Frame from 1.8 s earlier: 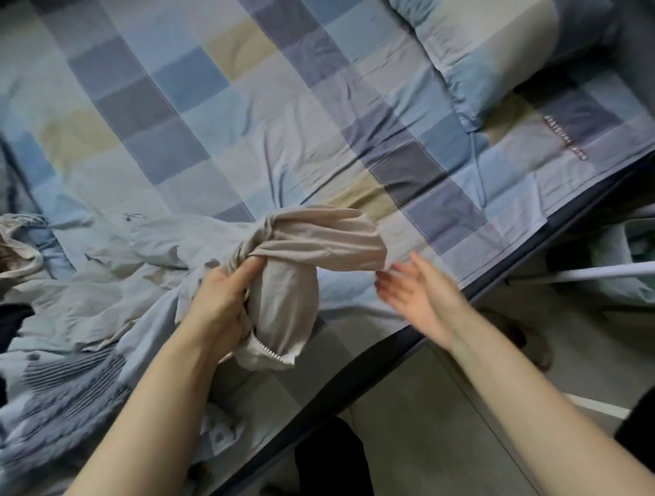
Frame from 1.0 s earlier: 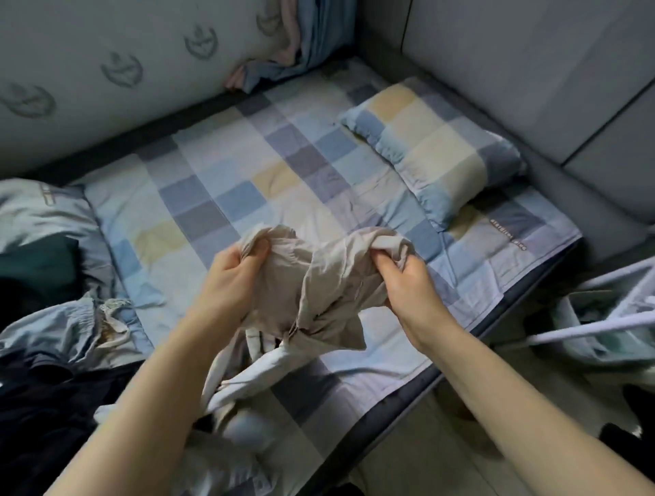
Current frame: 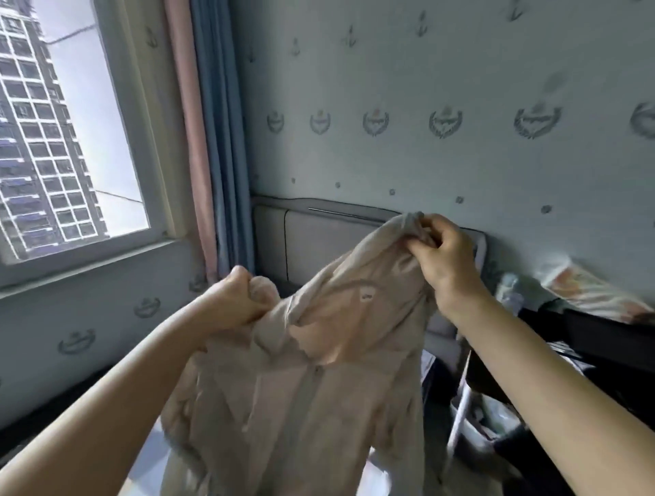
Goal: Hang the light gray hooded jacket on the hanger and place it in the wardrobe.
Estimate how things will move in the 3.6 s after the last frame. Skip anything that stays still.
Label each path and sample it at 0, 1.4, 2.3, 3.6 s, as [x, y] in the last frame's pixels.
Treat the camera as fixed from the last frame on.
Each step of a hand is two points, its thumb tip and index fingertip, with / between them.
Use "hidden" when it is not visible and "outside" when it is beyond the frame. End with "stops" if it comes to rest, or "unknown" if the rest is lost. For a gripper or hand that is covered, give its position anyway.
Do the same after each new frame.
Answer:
light gray hooded jacket: [307, 378] outside outside outside
left hand: [275, 304]/[252, 296] outside outside outside
right hand: [406, 234]/[404, 226] outside unknown

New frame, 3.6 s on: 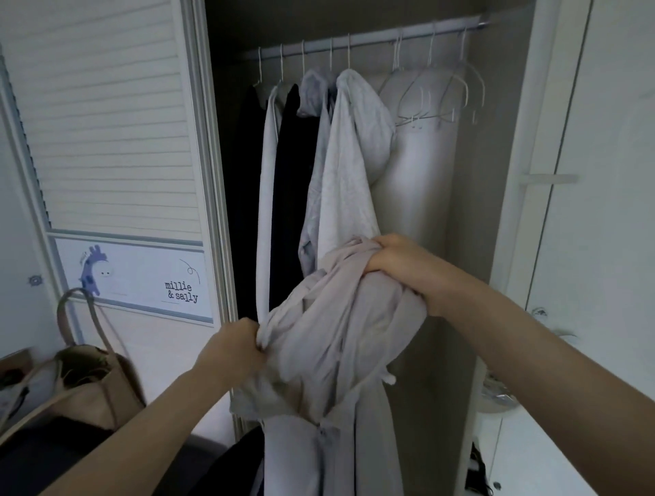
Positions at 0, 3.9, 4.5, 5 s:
light gray hooded jacket: [333, 368] [278, 220] [260, 271] [264, 323]
white wire hanger: [389, 97] [372, 114] [362, 213] [357, 289]
left hand: [255, 351]/[258, 355] [260, 185]/[266, 147] [261, 205]/[260, 209] [275, 243]/[270, 235]
right hand: [343, 266]/[343, 269] [372, 136]/[373, 136] [352, 182]/[345, 191] [335, 255]/[332, 274]

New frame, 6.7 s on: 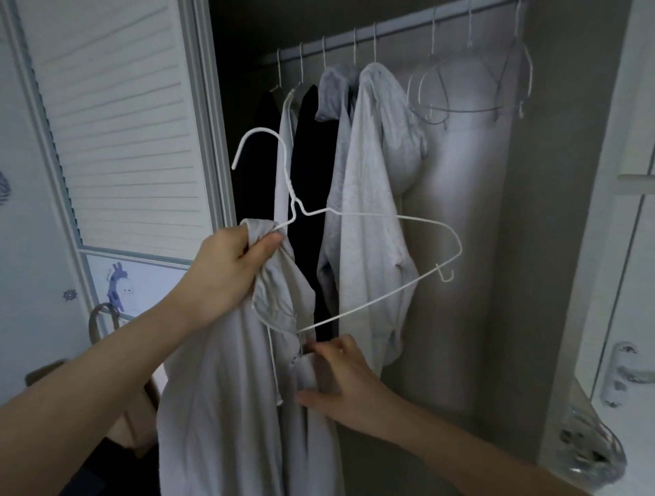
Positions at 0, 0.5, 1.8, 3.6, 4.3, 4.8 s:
light gray hooded jacket: [246, 394] [235, 408] [280, 403] [459, 238] [379, 215] [415, 202]
white wire hanger: [317, 261] [231, 286] [270, 285] [407, 108] [360, 107] [390, 103]
left hand: [277, 230]/[251, 262] [181, 256]/[159, 292] [234, 264]/[227, 288] [354, 198]/[364, 192] [359, 154]/[363, 134] [356, 143]/[358, 141]
right hand: [295, 395]/[303, 349] [352, 381]/[371, 387] [386, 303]/[413, 318] [425, 130]/[425, 134] [365, 112]/[366, 115] [406, 110]/[402, 111]

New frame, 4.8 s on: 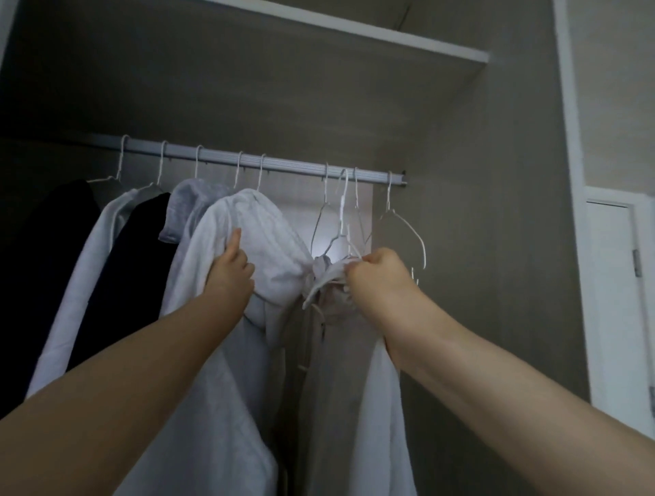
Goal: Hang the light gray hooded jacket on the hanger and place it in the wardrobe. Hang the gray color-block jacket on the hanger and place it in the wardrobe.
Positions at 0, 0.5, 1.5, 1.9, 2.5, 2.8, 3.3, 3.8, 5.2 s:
light gray hooded jacket: [353, 389] [321, 354] [310, 372] [366, 475] hidden hidden hidden hidden hidden
white wire hanger: [341, 256] [296, 222] [301, 221] [366, 235] hidden hidden hidden hidden hidden
left hand: [240, 280]/[238, 276] [246, 283]/[248, 275] [285, 336]/[293, 289] outside/[271, 406] unknown
right hand: [352, 266]/[347, 266] [309, 229]/[304, 233] [293, 224]/[302, 219] [308, 350]/[315, 308] unknown

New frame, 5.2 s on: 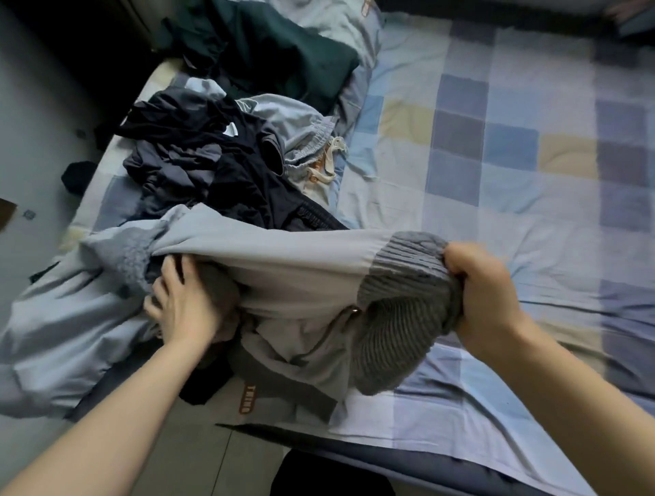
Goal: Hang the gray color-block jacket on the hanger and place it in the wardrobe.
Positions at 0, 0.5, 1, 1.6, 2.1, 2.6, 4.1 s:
gray color-block jacket: [230, 297] [353, 333] [516, 399] hidden hidden hidden hidden
left hand: [220, 299]/[182, 254] [264, 273]/[273, 277] [392, 260]/[399, 264] unknown
right hand: [435, 268]/[442, 286] [530, 278]/[528, 292] [423, 347]/[436, 321] outside/[596, 452] unknown

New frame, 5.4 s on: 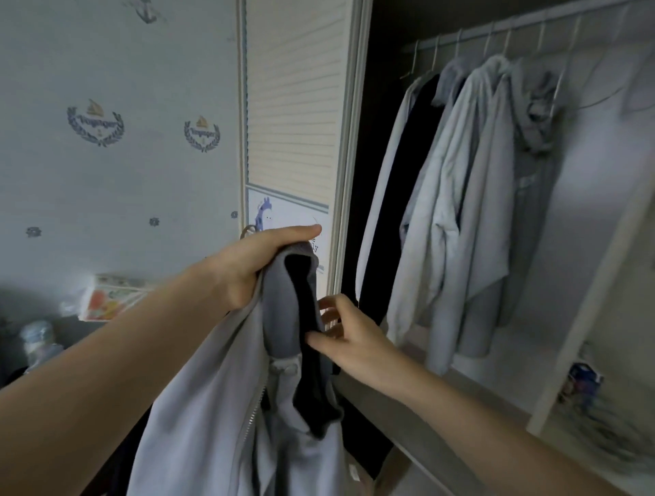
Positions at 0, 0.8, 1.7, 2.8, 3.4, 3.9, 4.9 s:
gray color-block jacket: [251, 399] [458, 369] [410, 256] [397, 202] [395, 216] [369, 265] [377, 297]
white wire hanger: [560, 87] [560, 87] [560, 87] [552, 81] [501, 97] [457, 233] [422, 297]
left hand: [325, 236]/[322, 255] [378, 269]/[369, 278] [395, 172]/[405, 183] [400, 138]/[407, 145] [399, 150]/[406, 156] [380, 178]/[385, 182] [402, 220]/[405, 226]
right hand: [303, 333]/[310, 323] [504, 170]/[503, 206] [453, 188]/[464, 203] [554, 72]/[546, 73] [492, 133]/[489, 136] [471, 187]/[457, 189] [410, 244]/[405, 254]

